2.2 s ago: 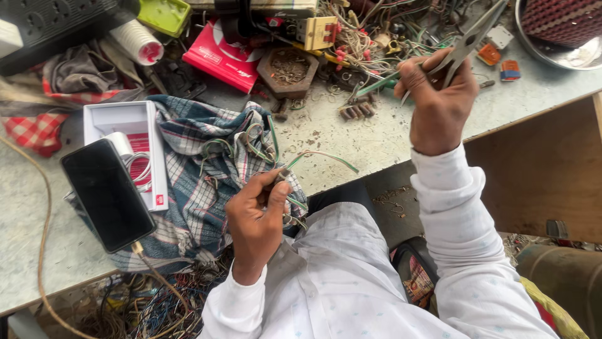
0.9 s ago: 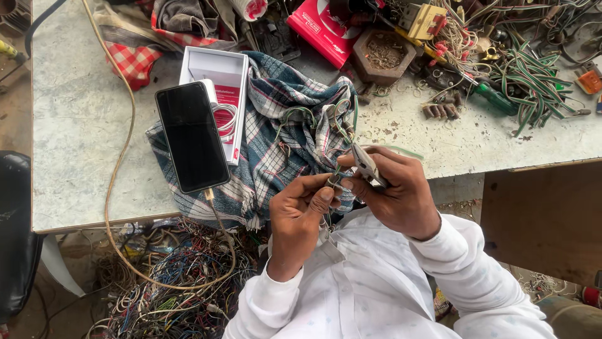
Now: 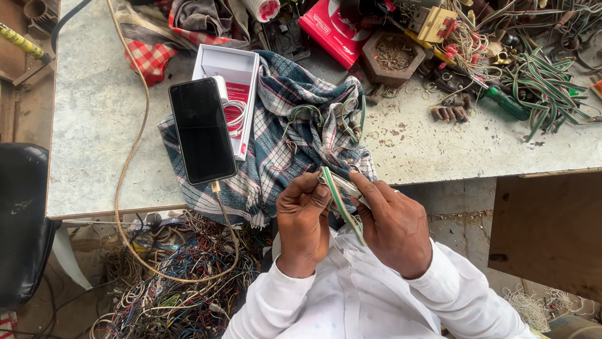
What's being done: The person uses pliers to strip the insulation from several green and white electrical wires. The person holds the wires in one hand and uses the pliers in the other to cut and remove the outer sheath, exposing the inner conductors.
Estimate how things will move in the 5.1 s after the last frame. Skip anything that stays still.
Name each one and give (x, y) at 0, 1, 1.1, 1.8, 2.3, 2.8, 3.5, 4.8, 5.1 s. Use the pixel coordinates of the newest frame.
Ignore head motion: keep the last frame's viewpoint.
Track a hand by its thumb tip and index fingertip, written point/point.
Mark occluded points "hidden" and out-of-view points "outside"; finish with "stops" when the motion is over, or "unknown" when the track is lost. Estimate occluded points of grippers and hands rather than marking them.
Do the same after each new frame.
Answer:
metal long-nose pliers: (348, 188) (352, 192) (353, 194) (380, 181) (433, 122) (437, 114) (379, 158) (382, 142) (370, 170)
bunch of green and white wires with connectors: (325, 175) (319, 185) (318, 187) (342, 187) (337, 182) (340, 180) (349, 190) (329, 187) (321, 182)
small brown connector cap: hidden hidden hidden hidden hidden hidden (360, 185) (340, 171) (325, 166)
left hand: (324, 188)/(319, 178) (340, 192)/(333, 199) (335, 196)/(336, 194) (329, 189)/(346, 208) (331, 191)/(335, 177) (330, 187)/(336, 171) (349, 198)/(346, 184) (335, 186)/(333, 184) (324, 188)/(320, 176)
right hand: (355, 204)/(353, 172) (373, 199)/(364, 173) (371, 198)/(367, 179) (394, 174)/(393, 168) (464, 132)/(437, 104) (454, 133)/(439, 104) (359, 202)/(356, 186) (359, 180)/(349, 165) (355, 199)/(341, 164)

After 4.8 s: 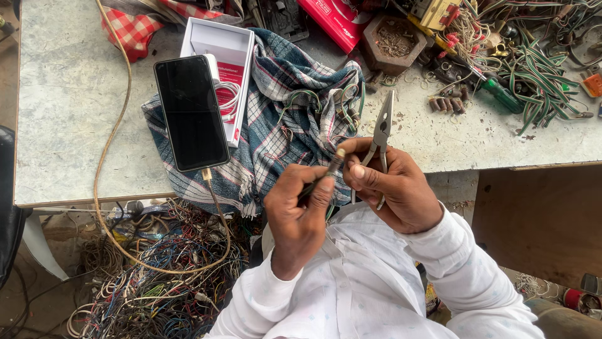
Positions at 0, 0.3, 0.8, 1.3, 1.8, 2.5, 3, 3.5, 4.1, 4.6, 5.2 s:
metal long-nose pliers: (382, 130) (368, 158) (346, 174) (349, 178) (348, 188) (358, 182) (407, 140) (433, 138) (464, 114) (475, 89) (383, 176)
bunch of green and white wires with connectors: (325, 176) (316, 170) (315, 179) (332, 186) (336, 194) (340, 191) (369, 179) (368, 179) (363, 181) (340, 162) (342, 167)
short green and white wire: hidden hidden hidden hidden hidden hidden hidden hidden (406, 151) (426, 110) (415, 103)
small brown connector cap: (337, 159) (321, 153) (315, 158) (342, 167) (353, 178) (363, 170) hidden hidden hidden hidden hidden
left hand: (331, 176)/(329, 172) (319, 177)/(315, 164) (309, 182)/(310, 172) (333, 187)/(336, 181) (336, 192)/(338, 185) (351, 190)/(349, 184) (369, 187)/(367, 178) (364, 188)/(364, 179) (360, 191)/(360, 172) (341, 177)/(336, 159) (338, 180)/(337, 162)
right hand: (357, 169)/(345, 154) (351, 189)/(337, 152) (366, 180)/(347, 149) (373, 183)/(350, 146) (364, 195)/(345, 157) (375, 191)/(377, 175) (394, 148)/(400, 144) (407, 173)/(395, 149) (427, 141)/(422, 139) (441, 111)/(439, 99) (381, 195)/(368, 187)

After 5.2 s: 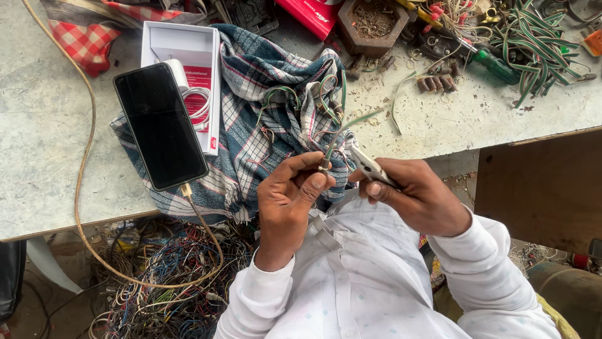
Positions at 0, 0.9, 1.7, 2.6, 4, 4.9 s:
metal long-nose pliers: (370, 168) (354, 191) (350, 218) (355, 184) (368, 178) (395, 180)
bunch of green and white wires with connectors: (325, 163) (333, 175) (317, 205) (304, 169) (326, 171) (332, 184)
left hand: (322, 177)/(320, 158) (333, 190)/(330, 171) (319, 219)/(329, 185) (294, 174)/(300, 158) (326, 182)/(314, 181) (345, 191)/(334, 173)
right hand: (368, 188)/(355, 180) (354, 211)/(344, 205) (363, 237)/(367, 249) (379, 179)/(390, 177) (337, 209)/(345, 171) (348, 186)/(345, 167)

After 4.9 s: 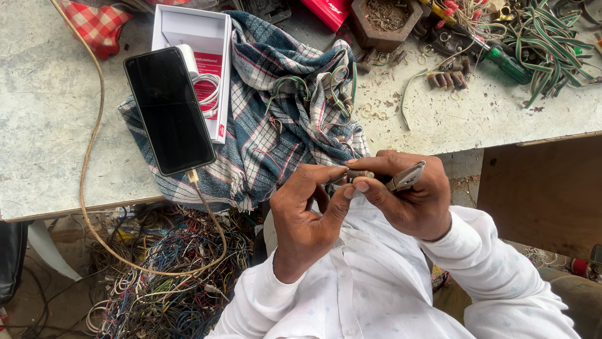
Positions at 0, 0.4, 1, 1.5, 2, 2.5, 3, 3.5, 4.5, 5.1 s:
metal long-nose pliers: (406, 177) (412, 156) (376, 135) (346, 179) (355, 176) (348, 177) (358, 176) (396, 163) (449, 102) (486, 70)
bunch of green and white wires with connectors: (342, 179) (345, 187) (324, 170) (315, 170) (316, 175) (332, 183) (338, 181) (367, 180) (342, 183) (311, 152)
short green and white wire: hidden hidden hidden hidden hidden hidden hidden hidden (380, 144) (409, 98)
small brown connector cap: (360, 175) (364, 177) (330, 148) (314, 147) (322, 156) (358, 164) (367, 160) (400, 155) (397, 70) (397, 70)
left hand: (356, 186)/(344, 167) (355, 190)/(349, 184) (326, 175)/(322, 171) (314, 181)/(311, 168) (314, 179)/(314, 171) (338, 179)/(336, 176) (347, 181)/(344, 175) (369, 187)/(368, 173) (334, 177)/(349, 171) (305, 161)/(304, 143)
right hand: (358, 181)/(355, 162) (368, 180)/(361, 171) (370, 179)/(358, 170) (365, 184)/(344, 152) (368, 178)/(350, 145) (366, 179)/(350, 145) (363, 185)/(361, 159) (369, 179)/(384, 175) (402, 134)/(401, 131) (433, 91)/(441, 86)

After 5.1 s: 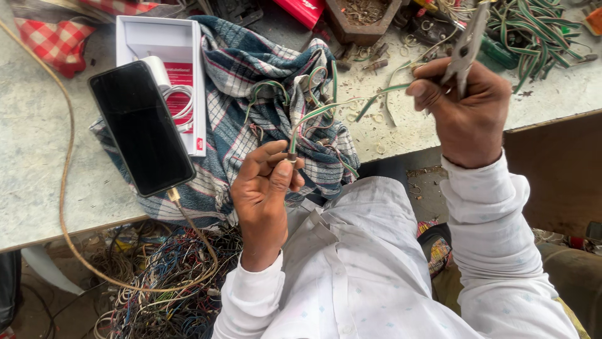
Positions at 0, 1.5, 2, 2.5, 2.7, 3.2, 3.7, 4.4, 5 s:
metal long-nose pliers: (464, 55) (356, 175) (347, 189) (343, 188) (344, 190) (343, 212) (409, 120) (368, 164) (382, 154)
bunch of green and white wires with connectors: (292, 155) (315, 166) (319, 168) (319, 165) (321, 168) (309, 199) (274, 167) (332, 172) (324, 174)
left hand: (286, 165)/(283, 147) (319, 181)/(305, 168) (319, 184)/(310, 167) (316, 183)/(309, 169) (316, 184)/(309, 170) (314, 213)/(319, 187) (272, 178)/(272, 159) (322, 194)/(322, 173) (325, 181)/(307, 159)
right hand: (412, 82)/(420, 75) (339, 194)/(329, 171) (347, 207)/(327, 193) (349, 207)/(333, 201) (351, 209)/(340, 212) (353, 231)/(357, 238) (415, 142)/(409, 142) (326, 208)/(337, 160) (358, 177)/(353, 165)

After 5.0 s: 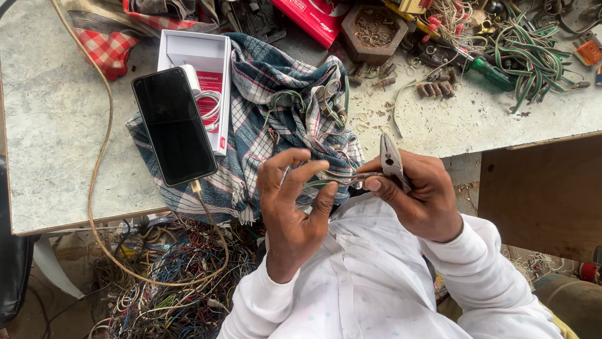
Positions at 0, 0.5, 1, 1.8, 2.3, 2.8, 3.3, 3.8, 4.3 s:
metal long-nose pliers: (390, 163) (379, 181) (375, 200) (387, 182) (353, 184) (328, 178) (337, 177) (343, 180) (367, 152)
bunch of green and white wires with connectors: (337, 178) (345, 180) (348, 196) (340, 207) (285, 173) (296, 174) (320, 179) (326, 183) (342, 172)
small brown connector cap: (369, 176) hidden hidden (362, 201) (295, 157) (305, 159) (340, 167) (349, 166) (366, 140)
left hand: (337, 184)/(322, 163) (325, 192)/(348, 165) (354, 207)/(348, 185) (353, 209)/(348, 204) (284, 182)/(285, 171) (292, 182)/(294, 170) (322, 185)/(324, 176) (332, 190)/(333, 185) (340, 181)/(337, 178)
right hand: (367, 183)/(364, 172) (362, 191)/(364, 174) (356, 214)/(355, 192) (369, 210)/(361, 199) (350, 200)/(339, 173) (346, 186)/(329, 150) (352, 182)/(338, 143) (342, 190)/(342, 166) (345, 178)/(368, 164)

